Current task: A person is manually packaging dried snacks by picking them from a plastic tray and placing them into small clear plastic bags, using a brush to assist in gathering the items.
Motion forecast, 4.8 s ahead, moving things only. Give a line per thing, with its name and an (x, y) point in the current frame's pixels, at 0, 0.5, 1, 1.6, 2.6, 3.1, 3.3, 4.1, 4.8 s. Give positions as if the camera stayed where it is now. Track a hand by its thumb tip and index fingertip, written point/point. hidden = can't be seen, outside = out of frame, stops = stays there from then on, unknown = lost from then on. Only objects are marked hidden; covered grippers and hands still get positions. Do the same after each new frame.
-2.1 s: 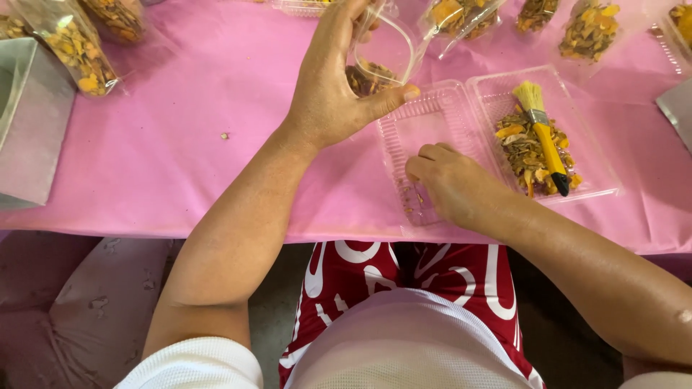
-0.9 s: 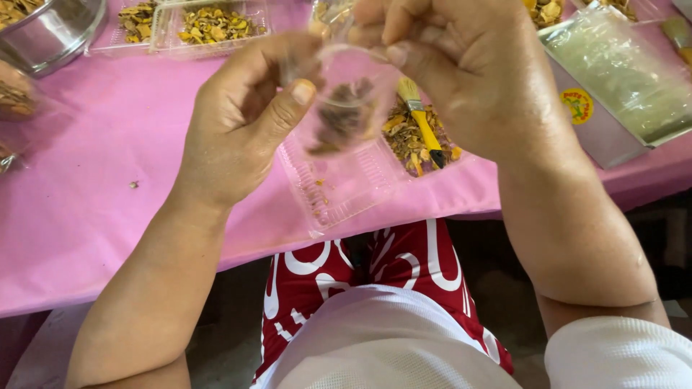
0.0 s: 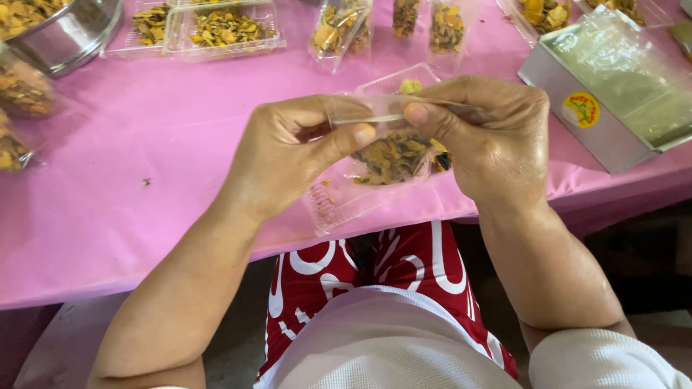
clear zip bag of dried yellow slices: (398, 145) (381, 161) (379, 164) (388, 160) (368, 65) (390, 71) (375, 85) (369, 112) (369, 181)
left hand: (368, 136)/(372, 115) (367, 132)/(372, 124) (373, 138)/(375, 132) (361, 130)/(369, 123) (296, 66)/(314, 48) (362, 130)/(322, 66) (359, 132)/(309, 67) (378, 160)/(338, 119) (365, 190)/(349, 167)
right hand: (406, 106)/(411, 94) (389, 136)/(395, 123) (408, 140)/(411, 134) (424, 126)/(428, 118) (418, 125)/(430, 126) (442, 111)/(447, 107) (427, 126)/(430, 96) (430, 129)/(442, 116) (381, 158)/(399, 129)

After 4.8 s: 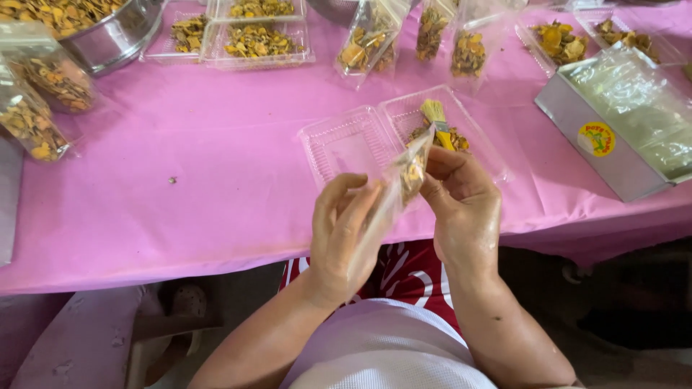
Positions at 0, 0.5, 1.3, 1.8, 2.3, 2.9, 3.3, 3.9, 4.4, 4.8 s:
clear zip bag of dried yellow slices: (396, 190) (366, 188) (383, 195) (354, 194) (354, 201) (364, 206) (358, 194) (423, 234) (454, 227) (450, 233)
left hand: (392, 199)/(381, 175) (373, 207)/(337, 160) (373, 206)/(359, 175) (369, 210)/(358, 173) (378, 222)/(349, 167) (379, 222)/(365, 174) (372, 222)/(359, 173) (349, 205)/(375, 188) (368, 212)/(389, 205) (367, 213)/(373, 219)
right hand: (407, 170)/(426, 144) (416, 162)/(431, 156) (412, 169)/(436, 168) (415, 179)/(427, 171) (422, 189)/(428, 177) (417, 188)/(418, 184) (420, 192)/(416, 189) (408, 206)/(393, 194) (399, 208)/(387, 192) (391, 201)/(374, 182)

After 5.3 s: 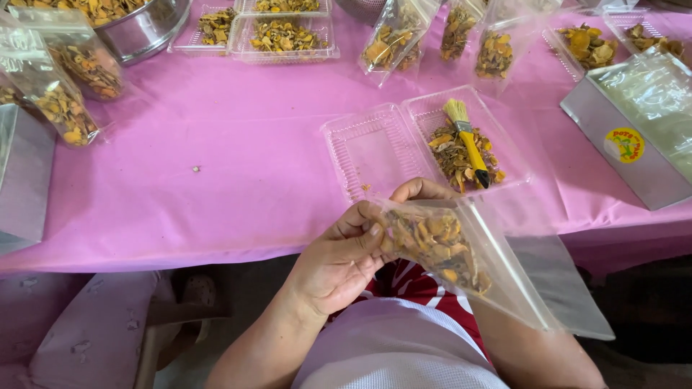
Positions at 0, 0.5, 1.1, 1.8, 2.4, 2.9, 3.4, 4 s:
clear zip bag of dried yellow slices: (465, 253) (462, 218) (488, 219) (510, 206) (544, 236) (514, 182) (536, 27) (488, 23)
left hand: (383, 221)/(387, 220) (377, 221)/(380, 217) (385, 222)/(390, 206) (417, 262)/(420, 214) (421, 264)/(439, 231) (408, 227)/(414, 176) (346, 182)/(323, 146) (337, 182)/(331, 163)
right hand: (418, 205)/(385, 199) (421, 224)/(390, 187) (454, 295)/(476, 137) (508, 237)/(553, 116) (482, 281)/(601, 175) (483, 216)/(551, 97) (550, 49)/(548, 6) (474, 18)/(484, 8)

